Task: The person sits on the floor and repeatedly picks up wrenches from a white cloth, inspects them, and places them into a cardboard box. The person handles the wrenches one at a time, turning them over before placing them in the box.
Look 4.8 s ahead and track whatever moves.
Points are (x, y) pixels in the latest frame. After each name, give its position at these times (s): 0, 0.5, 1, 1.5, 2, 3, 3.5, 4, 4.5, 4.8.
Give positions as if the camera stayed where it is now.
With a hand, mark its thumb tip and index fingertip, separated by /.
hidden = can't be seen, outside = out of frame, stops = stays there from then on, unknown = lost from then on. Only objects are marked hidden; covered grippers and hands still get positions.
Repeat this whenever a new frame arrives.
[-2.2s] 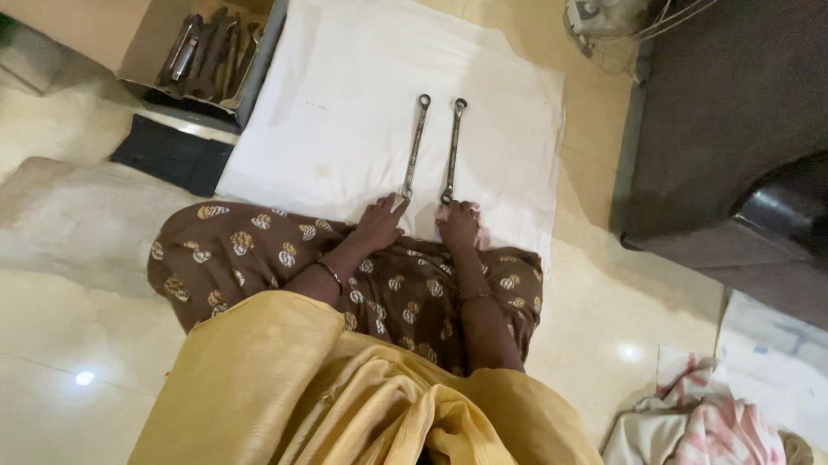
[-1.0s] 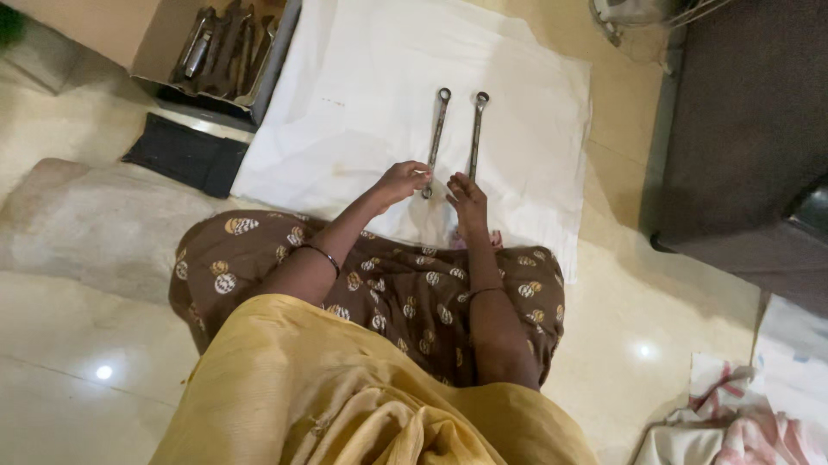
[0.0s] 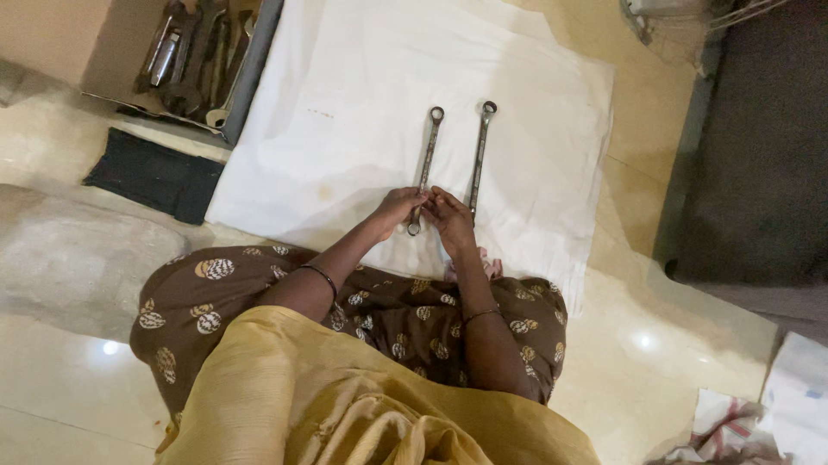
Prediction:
long metal ring wrench: (426, 169) (428, 171) (434, 172) (440, 165) (447, 162) (393, 97) (338, 55) (282, 23) (225, 2) outside
left hand: (425, 196)/(429, 201) (421, 209)/(430, 202) (427, 214)/(434, 198) (429, 215)/(436, 192) (425, 214)/(434, 193) (383, 160)/(391, 139) (333, 125)/(342, 110) (286, 95)/(294, 81) (238, 76)/(242, 52) (219, 62)/(217, 45)
right hand: (440, 199)/(433, 190) (437, 200)/(431, 188) (440, 197)/(433, 185) (444, 195)/(439, 179) (446, 194)/(442, 179) (394, 133)/(392, 112) (340, 95)/(340, 70) (289, 65)/(286, 38) (235, 41)/(230, 15) (221, 35)/(214, 13)

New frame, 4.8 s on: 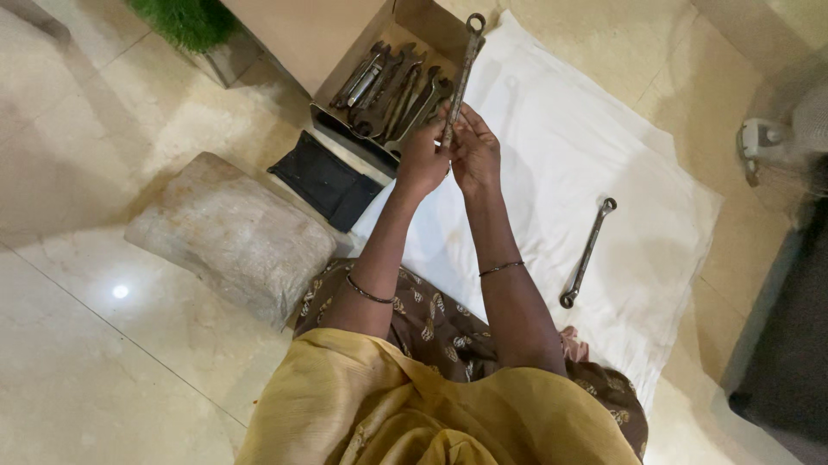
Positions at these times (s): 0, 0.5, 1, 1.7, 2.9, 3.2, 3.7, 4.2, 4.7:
long metal ring wrench: (459, 93) (441, 86) (423, 84) (415, 93) (413, 96) stops
left hand: (452, 144)/(456, 132) (428, 150)/(421, 145) (411, 135)/(405, 136) (394, 130)/(397, 127) (386, 138)/(390, 123) (380, 132)/(383, 121) (381, 136)/(380, 127) (381, 142)/(379, 140) (383, 144)/(382, 140)
right hand: (458, 124)/(458, 105) (439, 113)/(439, 95) (420, 103)/(416, 88) (412, 106)/(409, 96) (401, 123)/(396, 107) (400, 122)/(395, 107) (397, 132)/(395, 114) (393, 132)/(390, 117) (391, 136)/(387, 126)

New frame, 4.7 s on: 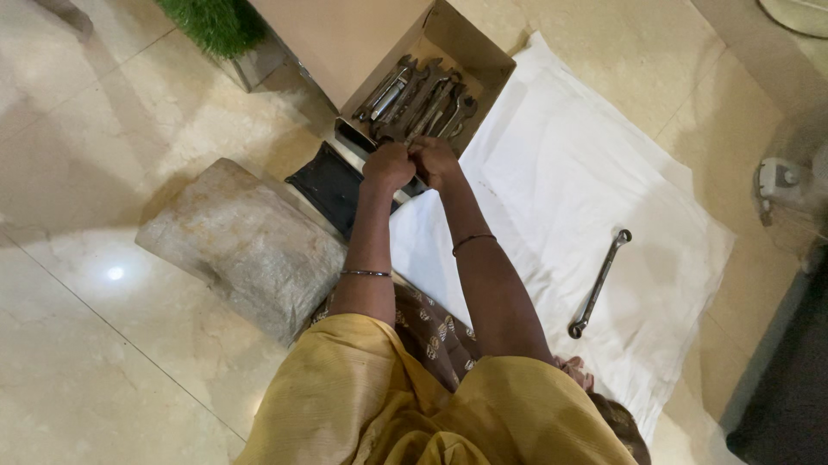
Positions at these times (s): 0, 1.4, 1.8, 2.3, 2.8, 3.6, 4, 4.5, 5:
left hand: (404, 164)/(402, 159) (406, 153)/(402, 155) (405, 157)/(400, 156) (406, 159)/(405, 155) (421, 142)/(417, 150) (444, 150)/(456, 155) (436, 141)/(434, 144) (367, 117)/(382, 131) (370, 121)/(383, 128)
right hand: (410, 155)/(406, 144) (412, 154)/(404, 147) (411, 152)/(407, 146) (412, 151)/(408, 144) (433, 143)/(423, 130) (504, 195)/(472, 177) (526, 195)/(494, 176) (436, 143)/(428, 134) (423, 137)/(418, 137)

